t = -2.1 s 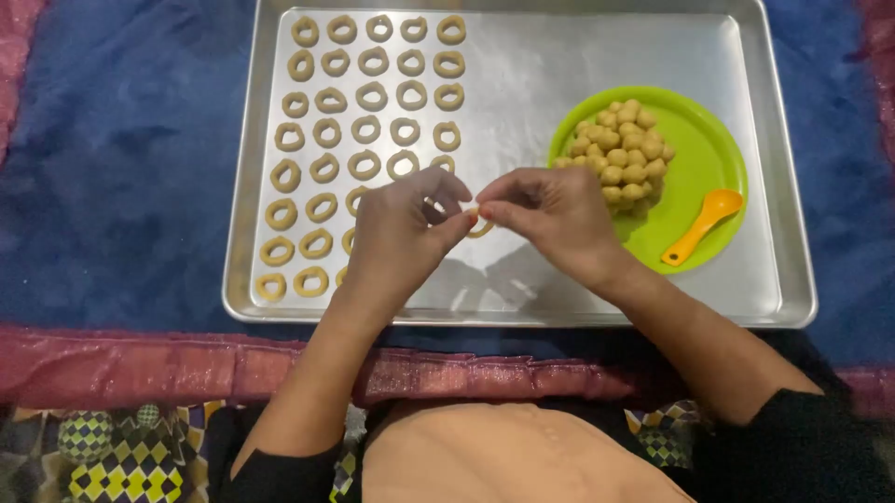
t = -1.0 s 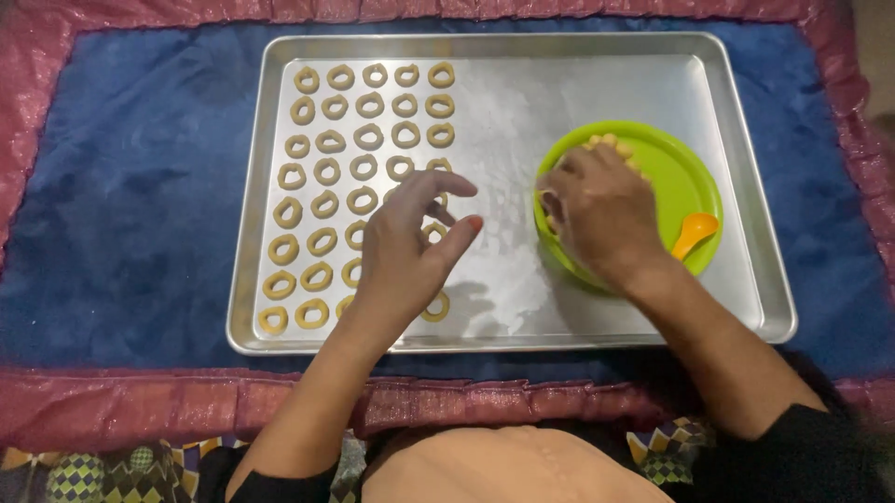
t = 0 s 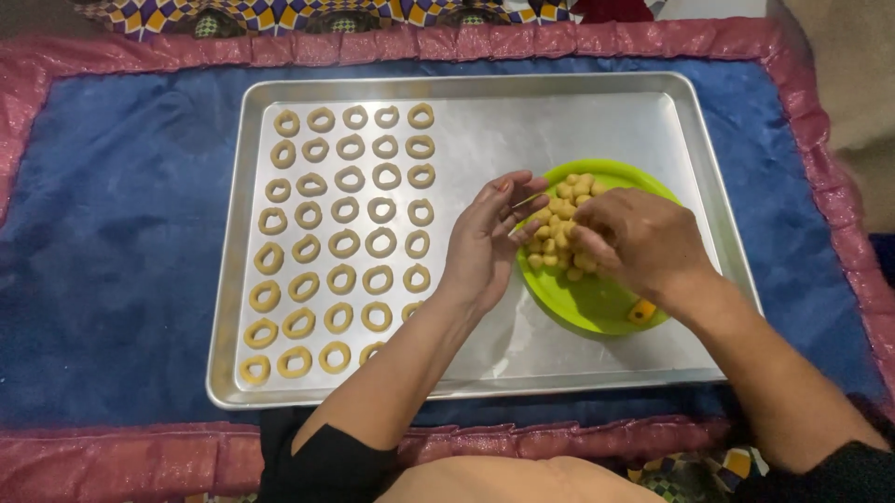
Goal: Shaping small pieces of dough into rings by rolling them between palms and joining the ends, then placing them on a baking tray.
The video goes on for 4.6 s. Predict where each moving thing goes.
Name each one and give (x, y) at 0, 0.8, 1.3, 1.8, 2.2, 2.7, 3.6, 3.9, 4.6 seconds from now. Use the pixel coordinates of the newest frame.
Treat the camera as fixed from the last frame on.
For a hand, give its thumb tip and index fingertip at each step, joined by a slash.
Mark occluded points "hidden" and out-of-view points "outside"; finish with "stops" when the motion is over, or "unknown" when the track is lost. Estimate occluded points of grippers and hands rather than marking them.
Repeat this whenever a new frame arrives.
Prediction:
small yellow dough piece: hidden (586, 187) (545, 210) (501, 234) (496, 226) (490, 217) (514, 223) (516, 225) (521, 229)
left hand: (508, 184)/(525, 173) (479, 173)/(526, 162) (403, 182)/(501, 133) (409, 178)/(527, 144) (416, 170)/(528, 142) (412, 169)/(526, 139) (420, 166)/(551, 157) (426, 164)/(535, 143) (424, 165)/(561, 161)
right hand: (575, 224)/(591, 220) (586, 191)/(579, 170) (455, 369)/(462, 253) (476, 319)/(496, 214) (453, 341)/(460, 231) (465, 296)/(489, 190) (498, 274)/(545, 163) (464, 354)/(458, 246) (514, 275)/(558, 157)

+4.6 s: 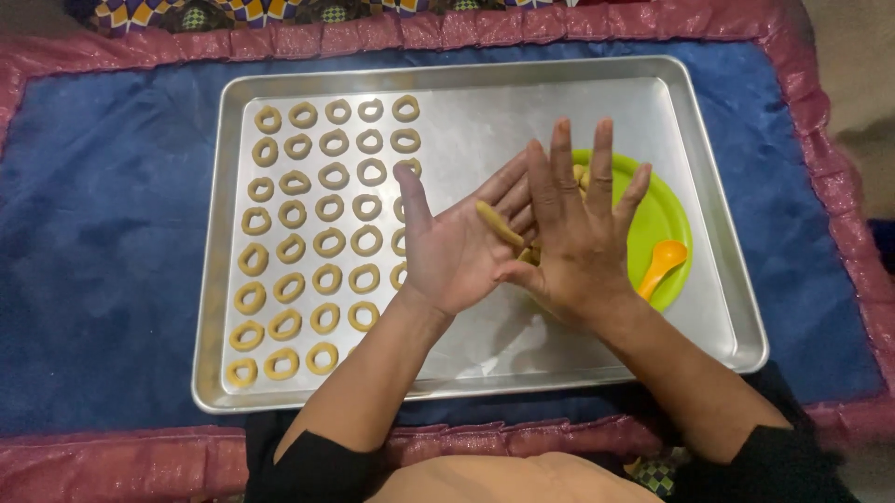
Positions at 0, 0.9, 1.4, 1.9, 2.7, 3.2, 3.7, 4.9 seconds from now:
small yellow dough piece: (499, 224) (485, 229) (478, 232) (472, 252) (474, 235) hidden hidden (490, 235)
left hand: (399, 161)/(537, 152) (400, 166)/(535, 149) (398, 164)/(514, 144) (403, 164)/(526, 147) (401, 165)/(517, 140) (399, 163)/(517, 138) (399, 164)/(512, 138) (399, 159)/(526, 138)
right hand: (493, 271)/(535, 149) (464, 338)/(451, 221) (452, 303)/(466, 187) (465, 342)/(452, 221) (453, 311)/(466, 189) (447, 333)/(438, 229) (451, 340)/(433, 238) (531, 241)/(517, 158)

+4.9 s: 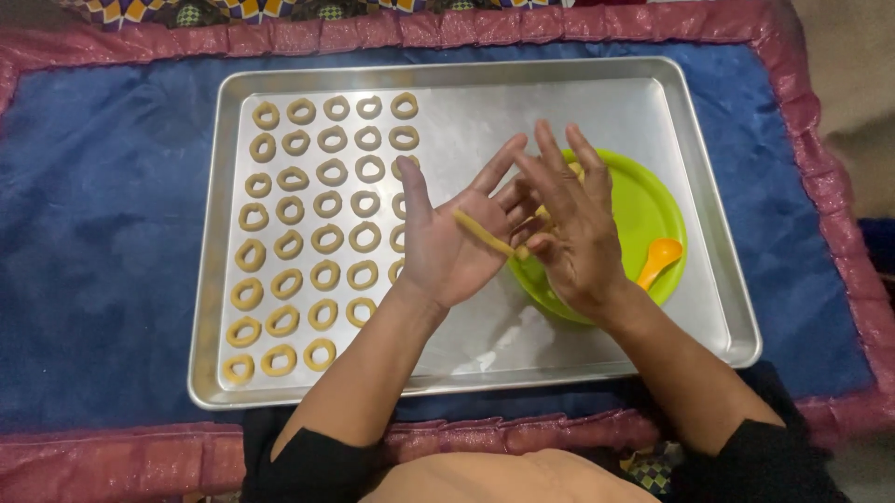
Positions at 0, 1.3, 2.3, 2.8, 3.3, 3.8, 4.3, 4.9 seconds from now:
small yellow dough piece: (488, 235) (524, 192) (493, 164) (441, 104) (432, 110) stops
left hand: (398, 157)/(525, 137) (503, 185)/(493, 169) (493, 176)/(484, 148) (432, 117)/(427, 95) (423, 110)/(422, 96) (412, 118)/(406, 103) (430, 129)/(414, 105) (496, 190)/(492, 162)
right hand: (529, 240)/(516, 157) (553, 184)/(544, 169) (496, 157)/(501, 149) (449, 97)/(446, 96) (439, 107)/(444, 102) (450, 105)/(447, 99) (474, 108)/(468, 104) (573, 220)/(561, 203)

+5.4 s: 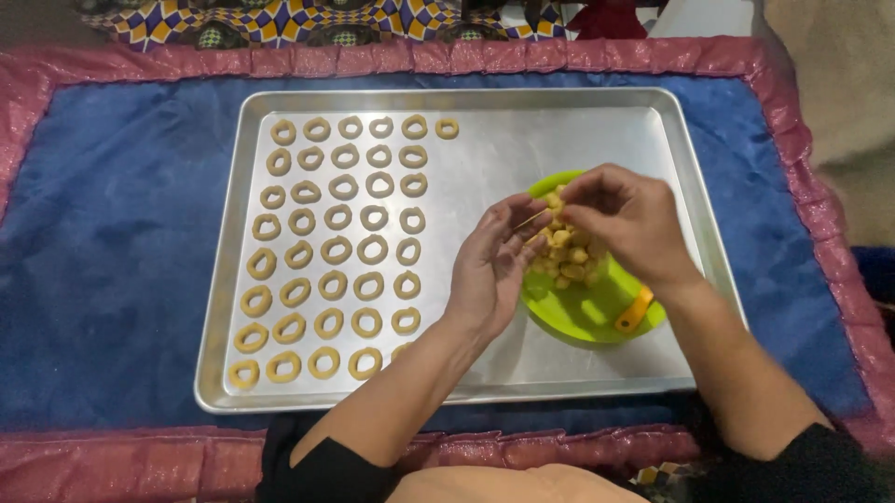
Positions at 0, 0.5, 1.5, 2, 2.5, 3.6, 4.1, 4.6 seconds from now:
small yellow dough piece: (555, 204) (531, 221) (482, 257) (476, 261) (470, 265) hidden (502, 275) (497, 268)
left hand: (504, 209)/(524, 194) (390, 207)/(495, 156) (411, 194)/(524, 165) (407, 195)/(515, 159) (411, 197)/(524, 165) (414, 193)/(523, 167) (421, 197)/(545, 179) (417, 194)/(528, 169)
right hand: (556, 221)/(561, 197) (463, 383)/(457, 268) (468, 331)/(477, 226) (454, 345)/(460, 244) (468, 355)/(467, 249) (459, 391)/(443, 292) (488, 323)/(512, 198) (458, 359)/(453, 259)

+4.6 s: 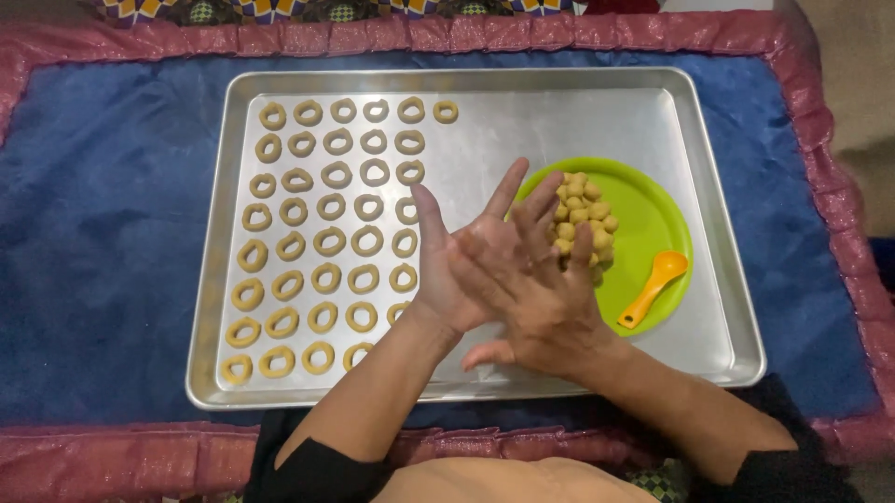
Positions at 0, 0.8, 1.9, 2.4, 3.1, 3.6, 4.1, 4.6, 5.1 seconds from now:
left hand: (412, 187)/(527, 161) (411, 185)/(528, 162) (412, 185)/(535, 164) (410, 183)/(529, 156) (414, 181)/(527, 159) (422, 182)/(550, 168) (415, 185)/(532, 162) (410, 183)/(537, 158) (420, 182)/(546, 168)
right hand: (453, 357)/(448, 254) (461, 329)/(477, 205) (466, 335)/(479, 212) (461, 383)/(445, 268) (460, 387)/(441, 278) (485, 309)/(496, 196) (462, 368)/(444, 274) (456, 346)/(455, 240) (477, 340)/(480, 211)

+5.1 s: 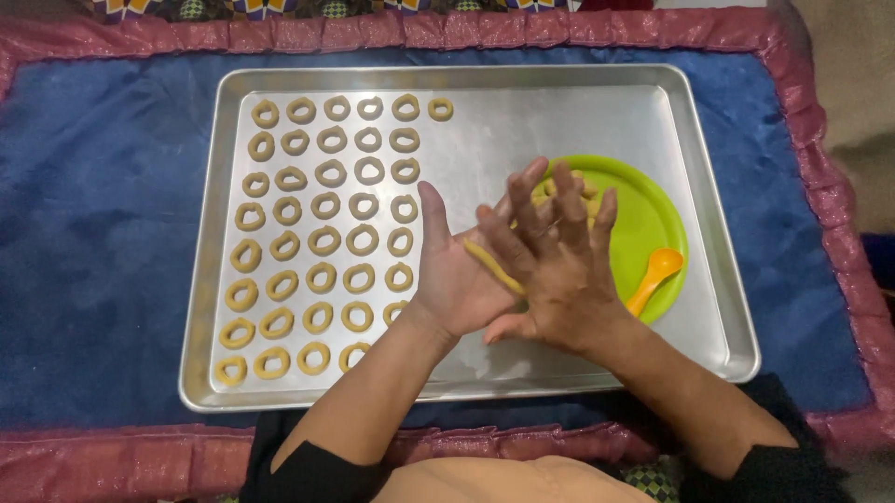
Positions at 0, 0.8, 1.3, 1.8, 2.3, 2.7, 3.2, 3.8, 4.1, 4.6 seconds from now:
small yellow dough piece: (494, 267) (481, 270) (483, 269) (485, 268) (488, 266) (524, 242) (510, 222) (544, 211) (535, 214) (524, 216)
left hand: (416, 179)/(543, 165) (410, 180)/(539, 158) (406, 181)/(528, 152) (403, 179)/(524, 153) (413, 185)/(539, 159) (502, 207)/(545, 213) (507, 202)/(503, 190) (516, 212)/(510, 199) stops
right hand: (474, 338)/(477, 209) (463, 345)/(461, 230) (455, 355)/(442, 253) (459, 347)/(451, 238) (497, 315)/(490, 210) (530, 234)/(531, 218) (510, 253)/(522, 210) (561, 202)/(557, 185) (547, 207)/(552, 192) (518, 213)/(523, 199)

